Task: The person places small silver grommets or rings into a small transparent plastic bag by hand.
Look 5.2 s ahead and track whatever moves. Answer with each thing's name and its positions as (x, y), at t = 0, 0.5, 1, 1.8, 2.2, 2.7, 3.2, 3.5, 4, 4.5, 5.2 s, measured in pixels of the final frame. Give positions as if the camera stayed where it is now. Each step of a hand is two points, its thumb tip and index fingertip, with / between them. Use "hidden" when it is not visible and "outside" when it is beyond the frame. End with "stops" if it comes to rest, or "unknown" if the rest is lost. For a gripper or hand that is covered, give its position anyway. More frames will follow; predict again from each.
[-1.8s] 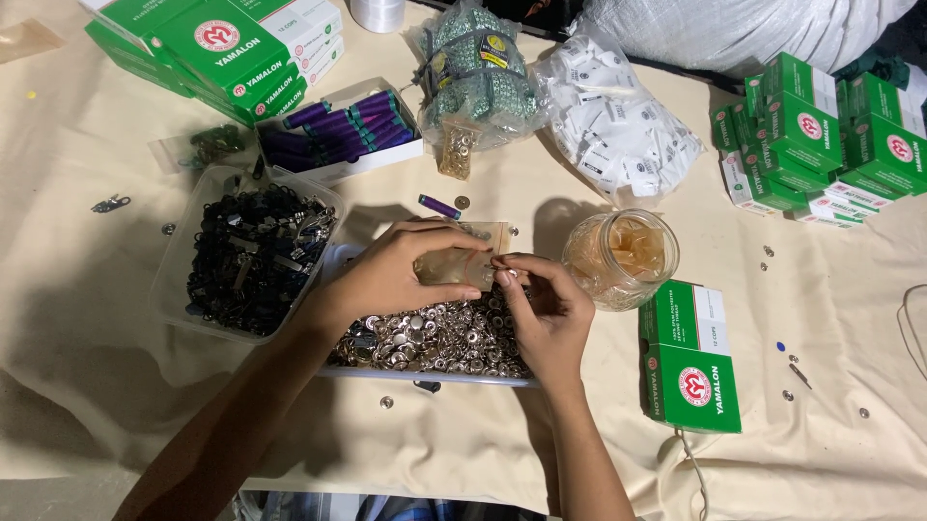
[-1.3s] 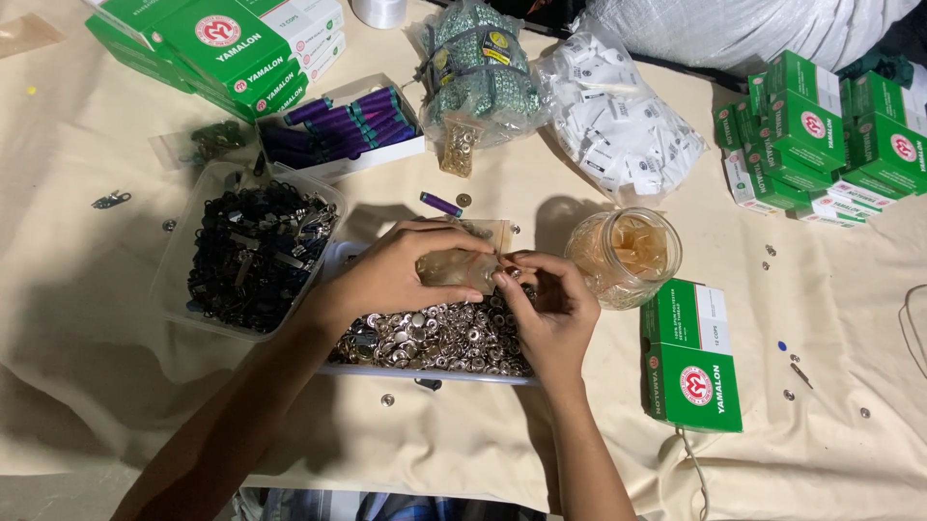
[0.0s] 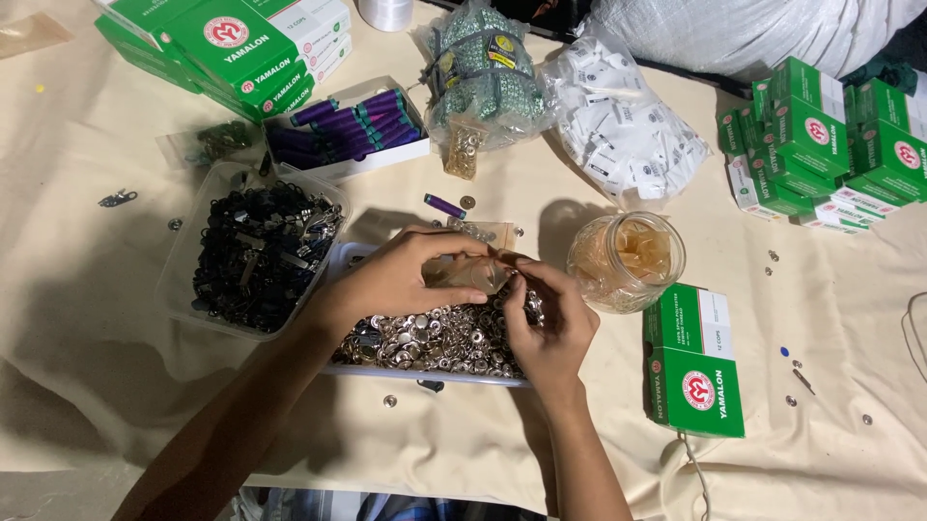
small transparent plastic bag: (468, 274) (467, 272) (461, 248) (441, 222) (452, 243) (459, 262) (461, 266) (459, 268) (458, 261) (459, 272) (463, 284)
pinch of silver grommets: hidden hidden hidden hidden (497, 263) (510, 266) (511, 267) (506, 267) (502, 263) (502, 271) (502, 283)
left hand: (480, 301)/(496, 255) (479, 300)/(495, 258) (472, 270)/(490, 224) (431, 214)/(467, 178) (475, 271)/(480, 210) (480, 296)/(496, 244) (479, 301)/(497, 251) (482, 303)/(499, 252) (480, 292)/(495, 242) (485, 305)/(500, 255) (484, 316)/(503, 268)
right hand: (525, 281)/(528, 270) (515, 282)/(525, 267) (535, 277)/(558, 258) (460, 289)/(453, 277) (498, 272)/(503, 259) (508, 276)/(516, 263) (504, 273)/(516, 260) (498, 273)/(509, 261) (502, 270)/(509, 255) (504, 282)/(504, 268) (501, 280)/(519, 280)

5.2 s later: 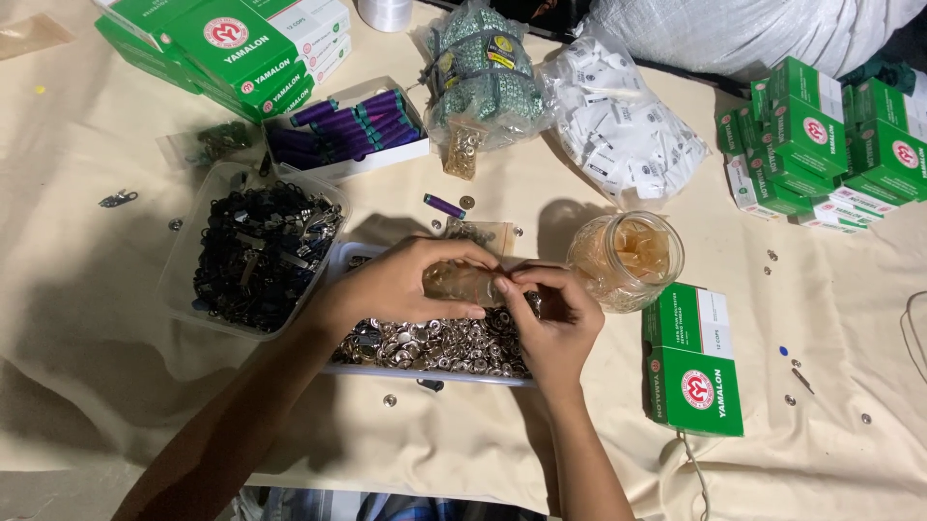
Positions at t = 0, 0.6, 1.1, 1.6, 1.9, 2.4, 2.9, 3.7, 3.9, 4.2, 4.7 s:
small transparent plastic bag: (462, 284) (463, 273) (431, 227) (435, 222) (433, 219) (456, 275) (459, 283) stops
pinch of silver grommets: hidden hidden hidden hidden hidden (507, 273) (498, 278) (496, 282) stops
left hand: (483, 315)/(502, 268) (485, 301)/(503, 251) (422, 186)/(465, 183) (455, 220)/(444, 190) (445, 219)/(448, 173) (479, 311)/(486, 254) (475, 319)/(485, 270) stops
right hand: (500, 279)/(518, 279) (523, 276)/(511, 270) (463, 295)/(460, 279) (426, 300)/(419, 288) (447, 296)/(437, 284) (515, 282)/(515, 265) (505, 286)/(508, 268) (497, 291)/(503, 276) (499, 290)/(505, 277) stops

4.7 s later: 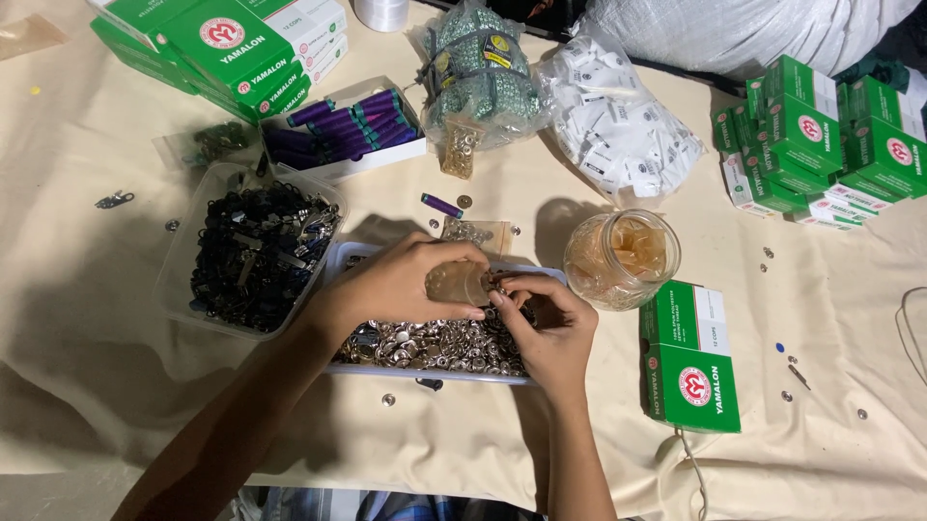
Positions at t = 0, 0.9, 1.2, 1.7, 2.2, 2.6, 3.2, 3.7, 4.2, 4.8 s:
small transparent plastic bag: (458, 284) (459, 286) (456, 260) (444, 230) (451, 256) (458, 260) (462, 278) (463, 282) (466, 291) (444, 225)
left hand: (470, 319)/(484, 272) (471, 323)/(489, 275) (481, 285)/(492, 249) (461, 246)/(465, 201) (476, 282)/(484, 233) (476, 292)/(486, 237) (477, 316)/(492, 257) (479, 322)/(493, 262) (478, 332)/(494, 272) (459, 235)/(458, 200)
right hand: (492, 292)/(505, 280) (492, 291)/(500, 281) (526, 275)/(519, 261) (450, 333)/(449, 298) (452, 317)/(447, 301) (510, 286)/(504, 265) (509, 293)/(509, 255) (509, 294)/(513, 268) (519, 288)/(525, 266) (481, 299)/(482, 290)

